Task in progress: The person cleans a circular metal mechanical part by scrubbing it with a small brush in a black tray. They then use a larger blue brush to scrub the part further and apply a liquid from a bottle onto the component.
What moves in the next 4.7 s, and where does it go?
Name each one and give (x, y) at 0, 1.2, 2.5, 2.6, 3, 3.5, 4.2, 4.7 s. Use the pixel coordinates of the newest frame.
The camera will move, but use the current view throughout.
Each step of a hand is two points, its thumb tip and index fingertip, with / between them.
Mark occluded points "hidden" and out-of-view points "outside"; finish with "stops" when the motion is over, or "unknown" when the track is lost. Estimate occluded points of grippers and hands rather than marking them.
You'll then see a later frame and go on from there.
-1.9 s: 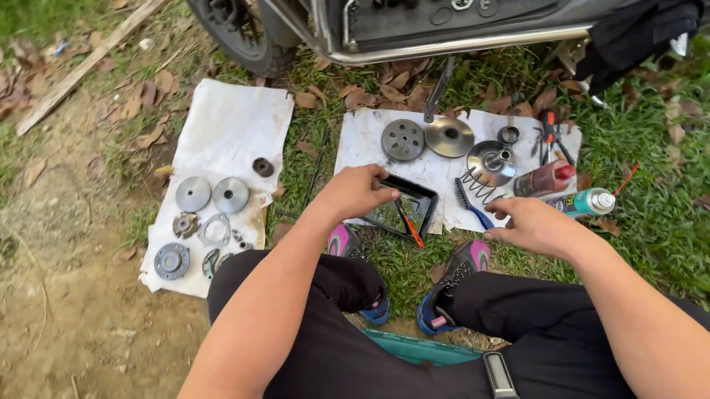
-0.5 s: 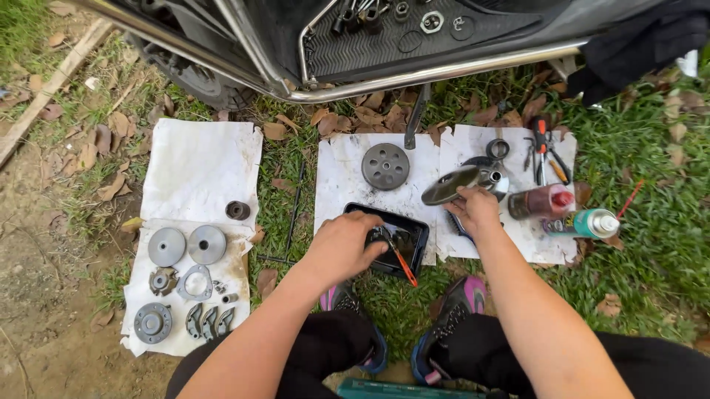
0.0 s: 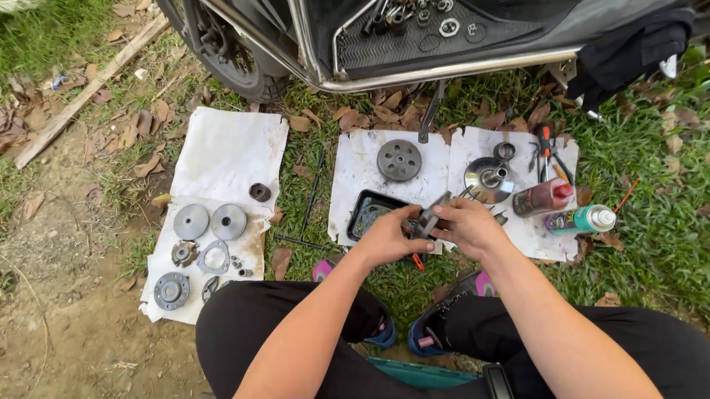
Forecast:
metal pulley disc with hub: (430, 217) (359, 215) (369, 223) (368, 220) (371, 227) (371, 224) stops
small orange-handled brush: (416, 258) (402, 247) (414, 255) (412, 254) (386, 244) (378, 229) (387, 242) (376, 231)
left hand: (432, 247)/(418, 210) (351, 219)/(350, 206) (354, 228)/(355, 212) (354, 226)/(355, 210) (356, 225)/(355, 217) (361, 216)/(359, 215) (354, 213)/(353, 211) (356, 212)/(355, 210)
right hand: (435, 207)/(444, 210) (411, 254)/(401, 247) (425, 268)/(418, 258) (422, 266)/(416, 257) (395, 256)/(389, 250) (388, 240)/(384, 235) (396, 252)/(391, 247) (382, 239)/(380, 235)

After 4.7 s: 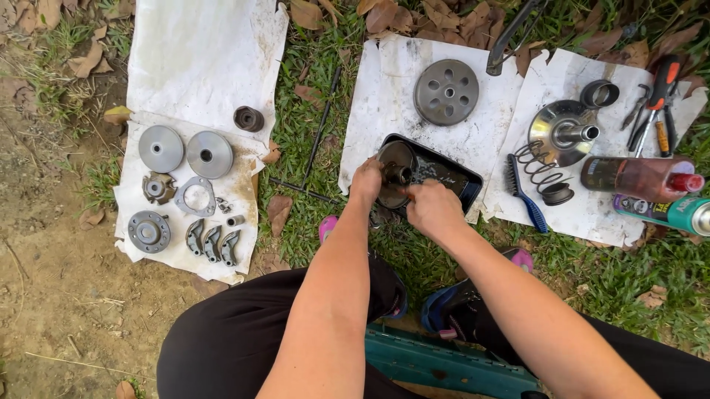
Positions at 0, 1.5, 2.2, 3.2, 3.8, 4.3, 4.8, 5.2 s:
small orange-handled brush: (404, 192) (409, 189) (406, 196) (442, 210) (397, 189) (403, 178) (443, 212) (427, 192)
left hand: (380, 164)/(377, 154) (380, 166)/(376, 157) (369, 166)/(379, 169) (372, 172)/(374, 158) (379, 171)/(383, 158) (381, 147)/(376, 159) (381, 154)/(375, 164) (381, 154)/(376, 163)
right hand: (410, 205)/(407, 197) (419, 203)/(414, 197) (422, 213)/(413, 201) (460, 229)/(451, 213) (419, 204)/(407, 191) (419, 191)/(414, 183) (454, 222)/(453, 220) (434, 202)/(441, 201)

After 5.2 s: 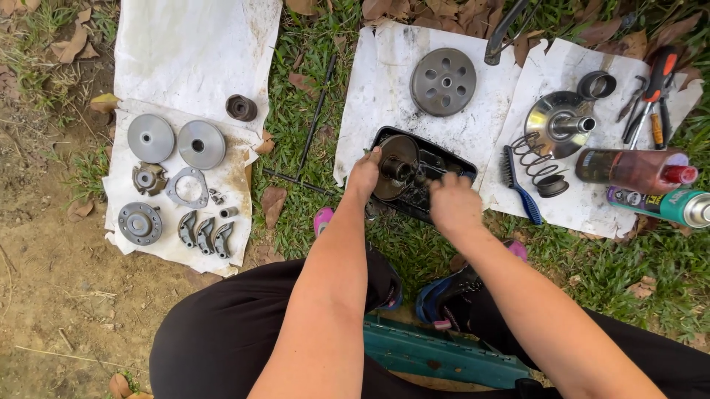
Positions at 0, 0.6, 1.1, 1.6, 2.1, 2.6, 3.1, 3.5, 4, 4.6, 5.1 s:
metal pulley disc with hub: (396, 167) (396, 171) (393, 182) (396, 180) (395, 184) (399, 182) (399, 172) (401, 174) (401, 176) (402, 179) (399, 168)
small orange-handled brush: (425, 184) (408, 175) (442, 176) (435, 176) (399, 175) (438, 172) (441, 178) (422, 166) (433, 187) (407, 167) (438, 205)
left hand: (378, 145)/(373, 155) (375, 147)/(371, 157) (369, 145)/(370, 170) (378, 152)/(375, 161) (374, 152)/(374, 169) (382, 145)/(379, 163) (379, 147)/(375, 156) (380, 147)/(376, 157) (382, 147)/(378, 157) (384, 148)/(380, 159) (381, 143)/(379, 148)
right hand: (431, 195)/(438, 193) (421, 190)/(414, 177) (455, 197)/(454, 185) (449, 198)/(446, 182) (417, 196)/(407, 179) (448, 187)/(443, 178) (453, 197)/(450, 182) (432, 182)/(428, 169) (446, 198)/(447, 198) (426, 188)/(418, 170) (450, 223)/(444, 209)

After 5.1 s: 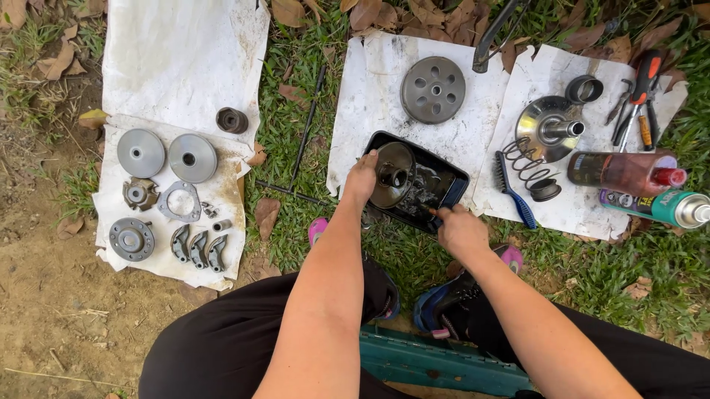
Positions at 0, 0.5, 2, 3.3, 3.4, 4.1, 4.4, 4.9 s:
small orange-handled brush: (432, 211) (413, 169) (417, 167) (436, 200) (439, 182) (415, 211) (411, 213) (428, 190)
right hand: (445, 229)/(438, 215) (428, 186)/(420, 173) (431, 180)/(426, 171) (431, 202)/(424, 191) (434, 185)/(430, 175) (405, 212)/(400, 203) (402, 216)/(395, 205) (418, 192)/(414, 189)

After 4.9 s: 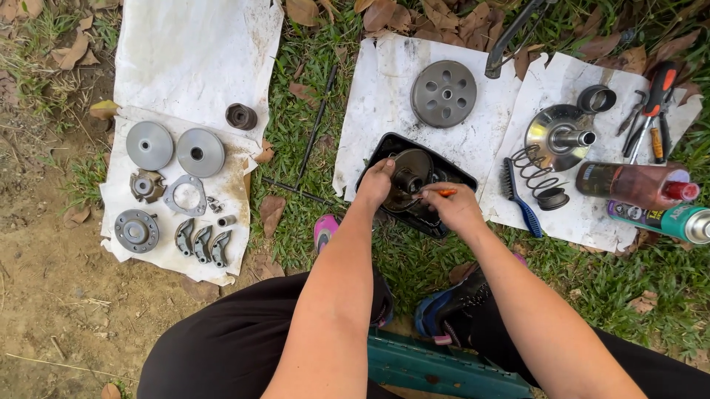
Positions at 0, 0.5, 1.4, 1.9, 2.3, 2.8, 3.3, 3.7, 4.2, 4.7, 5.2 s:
small orange-handled brush: (435, 193) (431, 233) (432, 167) (431, 168) (428, 168) (419, 219) (435, 215) (445, 217) (409, 218) (412, 186) (438, 225)
left hand: (393, 158)/(392, 159) (393, 151)/(390, 151) (387, 153)/(387, 155) (383, 156)/(384, 159) (387, 154)/(386, 158) (386, 152)/(385, 159) (393, 146)/(383, 160) (386, 154)/(382, 159) (379, 154)/(378, 158) (386, 156)/(383, 158) (379, 154)/(383, 154)
right hand: (425, 194)/(421, 191) (428, 236)/(426, 228) (439, 157)/(431, 162) (431, 153)/(418, 167) (426, 156)/(417, 167) (409, 221)/(405, 217) (423, 213)/(424, 201) (442, 228)/(440, 214) (400, 212)/(390, 203) (409, 191)/(403, 180) (436, 232)/(435, 230)

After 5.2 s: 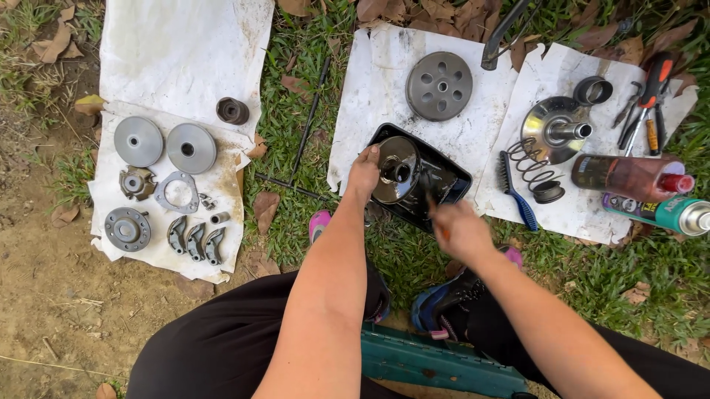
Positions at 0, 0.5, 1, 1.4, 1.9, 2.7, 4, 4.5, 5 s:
small orange-handled brush: (436, 217) (432, 212) (426, 199) (427, 203) (450, 216) (431, 207) (438, 177) (442, 170) (432, 231)
left hand: (376, 146)/(380, 146) (377, 148)/(377, 150) (407, 142)/(398, 145) (413, 143)/(394, 145) (408, 142)/(392, 148) (409, 138)/(387, 147) (403, 168)/(400, 149) (408, 156)/(408, 147) (403, 150)/(402, 149)
right hand: (433, 225)/(432, 223) (428, 216)/(422, 204) (414, 198)/(409, 191) (419, 205)/(414, 195) (447, 219)/(443, 210) (429, 209)/(420, 201) (427, 177)/(416, 172) (430, 167)/(424, 162) (428, 236)/(424, 224)

